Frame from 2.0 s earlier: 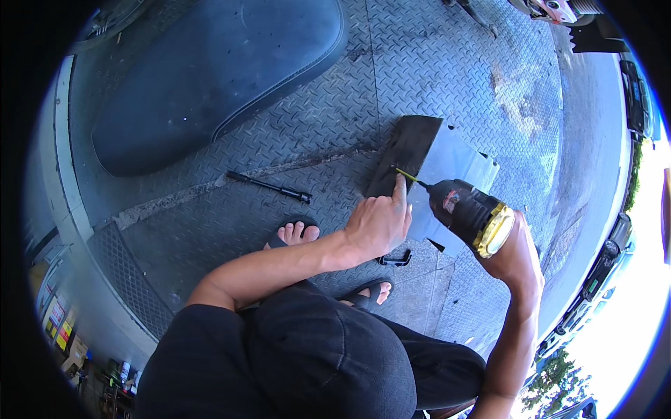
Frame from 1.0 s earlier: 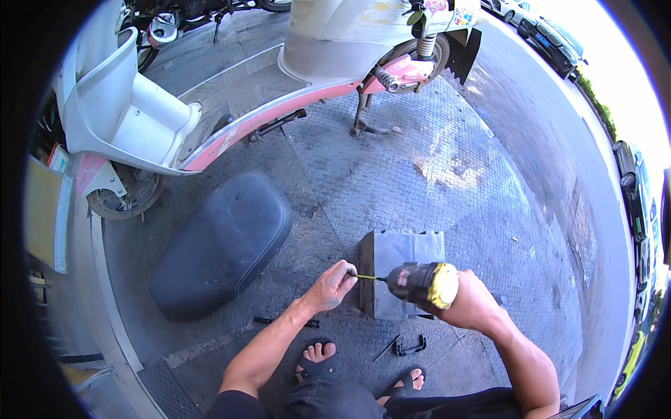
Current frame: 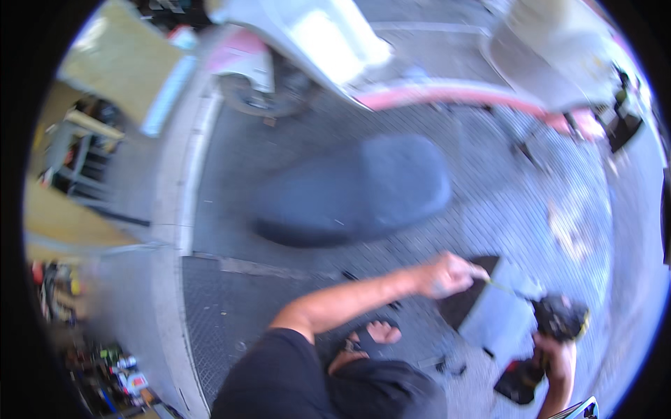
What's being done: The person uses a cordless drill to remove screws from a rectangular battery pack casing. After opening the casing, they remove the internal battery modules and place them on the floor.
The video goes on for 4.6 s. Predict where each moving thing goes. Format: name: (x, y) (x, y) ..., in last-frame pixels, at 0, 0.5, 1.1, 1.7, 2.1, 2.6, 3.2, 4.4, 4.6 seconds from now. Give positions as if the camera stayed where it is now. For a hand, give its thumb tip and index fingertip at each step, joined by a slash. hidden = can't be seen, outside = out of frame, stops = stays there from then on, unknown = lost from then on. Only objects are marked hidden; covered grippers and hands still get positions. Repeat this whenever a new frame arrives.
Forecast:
black and yellow cordless drill: (559, 318) (556, 263) (544, 298) (545, 285) (541, 272) (533, 281) (542, 264) (544, 261) (539, 269)
long yellow-green screwdriver bit: (505, 288) (511, 251) (517, 260) (517, 255) (517, 252) (515, 254) (515, 255) hidden hidden
left hand: (468, 283)/(483, 276) (481, 257)/(503, 249) (473, 261)/(499, 259) (473, 263)/(498, 259) (476, 263)/(495, 258) (479, 263)/(487, 255) (481, 261)/(485, 253) (478, 266)/(493, 258) (478, 267)/(494, 259)
right hand: (537, 338)/(538, 332) (542, 286)/(550, 272) (538, 313)/(544, 302) (545, 303)/(549, 294) (548, 286)/(548, 291) (540, 295)/(540, 299) (537, 285)/(541, 285) (557, 279)/(556, 284) (553, 284)/(555, 286)

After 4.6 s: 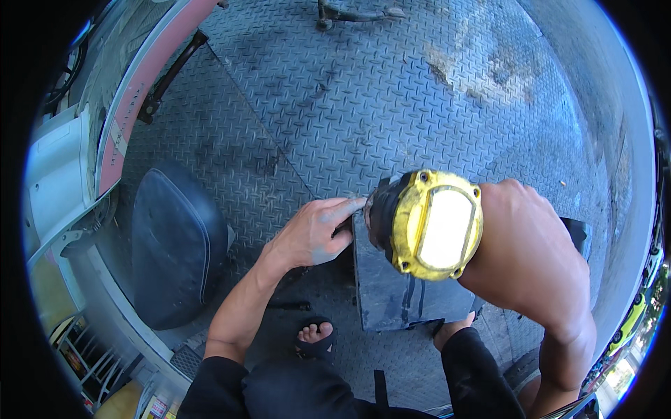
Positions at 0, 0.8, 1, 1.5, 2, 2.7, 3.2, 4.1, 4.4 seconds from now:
black and yellow cordless drill: (425, 223) (419, 244) (427, 225) (427, 209) (432, 198) (443, 190) (439, 189) (427, 216) (485, 208)
long yellow-green screwdriver bit: hidden (362, 220) hidden hidden hidden hidden hidden (368, 223) (390, 213)
left hand: (345, 233)/(366, 205) (353, 217)/(363, 199) (357, 212)/(367, 195) (362, 197)/(370, 185) (373, 187)/(383, 179) (374, 180)/(381, 178) (377, 180)/(380, 176) (350, 193)/(366, 185) (354, 188)/(361, 188)
right hand: (466, 245)/(475, 239) (453, 273)/(456, 253) (447, 259)/(461, 250) (442, 255)/(454, 232) (445, 244)/(448, 214) (451, 237)/(449, 193) (447, 240)/(438, 194) (433, 260)/(459, 242) (461, 251)/(470, 240)

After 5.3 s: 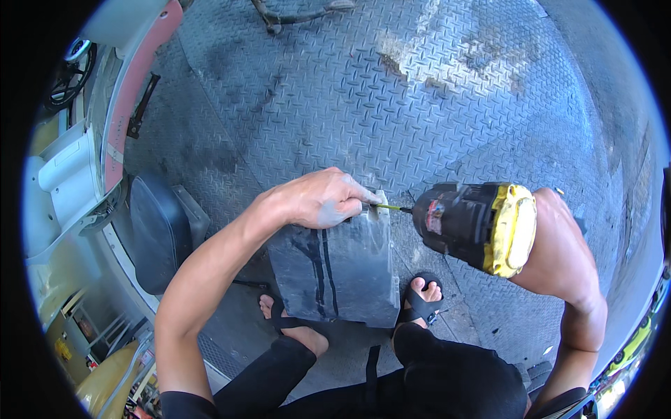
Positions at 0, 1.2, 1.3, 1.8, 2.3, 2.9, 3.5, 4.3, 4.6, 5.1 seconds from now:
black and yellow cordless drill: (474, 225) (399, 291) (403, 298) (415, 298) (394, 271) (409, 265) (422, 302) (432, 347) (428, 339) (431, 332)
long yellow-green screwdriver bit: (389, 207) (367, 204) (370, 208) (369, 212) hidden hidden (367, 213) (400, 272) (402, 267) (405, 263)
left hand: (353, 205)/(375, 202) (362, 250)/(375, 214) (370, 263)/(384, 221) (376, 266)/(382, 223) (371, 241)/(381, 215) (377, 235)/(379, 210) (380, 243)/(383, 218) (395, 291)/(417, 274) (391, 285)/(414, 267) (391, 285)/(415, 266)
right hand: (494, 259)/(496, 230) (449, 274)/(455, 265) (453, 285)/(456, 269) (455, 295)/(461, 270) (434, 273)/(451, 250) (440, 284)/(454, 261) (447, 306)/(465, 282) (456, 344)/(465, 320) (451, 339)/(463, 313) (451, 338)/(462, 314)

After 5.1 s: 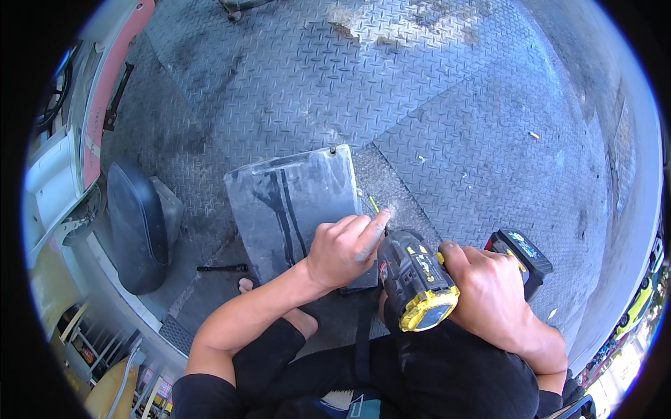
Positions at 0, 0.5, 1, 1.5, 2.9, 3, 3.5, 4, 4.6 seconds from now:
black and yellow cordless drill: (416, 280) (419, 280) (419, 281) (382, 281) (508, 212) (503, 211) (478, 265) (478, 271) (480, 263)
long yellow-green screwdriver bit: (374, 204) (370, 205) (365, 205) (358, 203) (433, 178) (440, 177) (394, 238) (422, 222) (432, 224)
left hand: (365, 237)/(386, 209) (365, 237)/(385, 211) (374, 236)/(382, 212) (369, 244)/(373, 208) (352, 176)/(354, 163) (369, 186)/(365, 177) (379, 182)/(364, 182) (404, 220)/(411, 216) (410, 215)/(405, 210)
right hand: (442, 286)/(448, 254) (442, 288)/(448, 254) (440, 288)/(446, 254) (435, 253)/(442, 255) (484, 230)/(488, 232) (483, 225)/(483, 227) (456, 289)/(462, 267) (457, 291)/(464, 269) (455, 281)/(465, 265)

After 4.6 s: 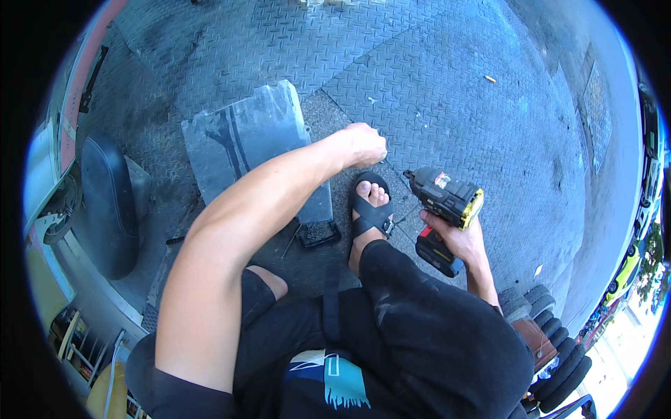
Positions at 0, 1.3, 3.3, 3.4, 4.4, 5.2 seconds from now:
black and yellow cordless drill: (446, 197) (424, 197) (378, 205) (392, 202) (453, 173) (443, 184)
long yellow-green screwdriver bit: (392, 168) (363, 169) (338, 175) (338, 175) (366, 159) (413, 133)
left hand: (368, 160)/(363, 156) (351, 165)/(356, 159) (317, 160)/(332, 159) (319, 159)/(333, 156) (325, 163)/(326, 151) (219, 57)/(226, 61)
right hand: (421, 217)/(430, 202) (417, 220)/(420, 203) (401, 223)/(404, 208) (408, 220)/(411, 206) (438, 204)/(444, 188) (425, 148)/(433, 142)

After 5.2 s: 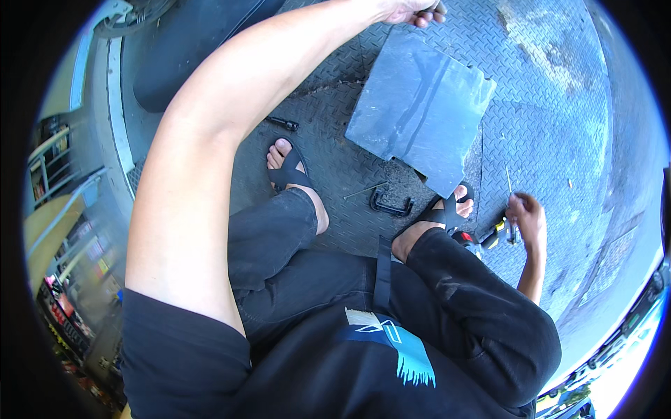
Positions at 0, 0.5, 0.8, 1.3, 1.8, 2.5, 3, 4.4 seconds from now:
left hand: (437, 9)/(439, 17) (403, 42)/(397, 39) (393, 43)/(388, 48) (397, 40)/(388, 44) (373, 42)/(371, 49) (353, 83)/(358, 89) (331, 78)/(331, 78) (301, 57)/(299, 54)
right hand: (512, 197)/(514, 196) (476, 69)/(470, 70) (469, 82)/(463, 82) (470, 87)/(465, 89) (476, 89)/(473, 91) (438, 35)/(433, 38) (418, 43)/(414, 44) (399, 48)/(404, 51)

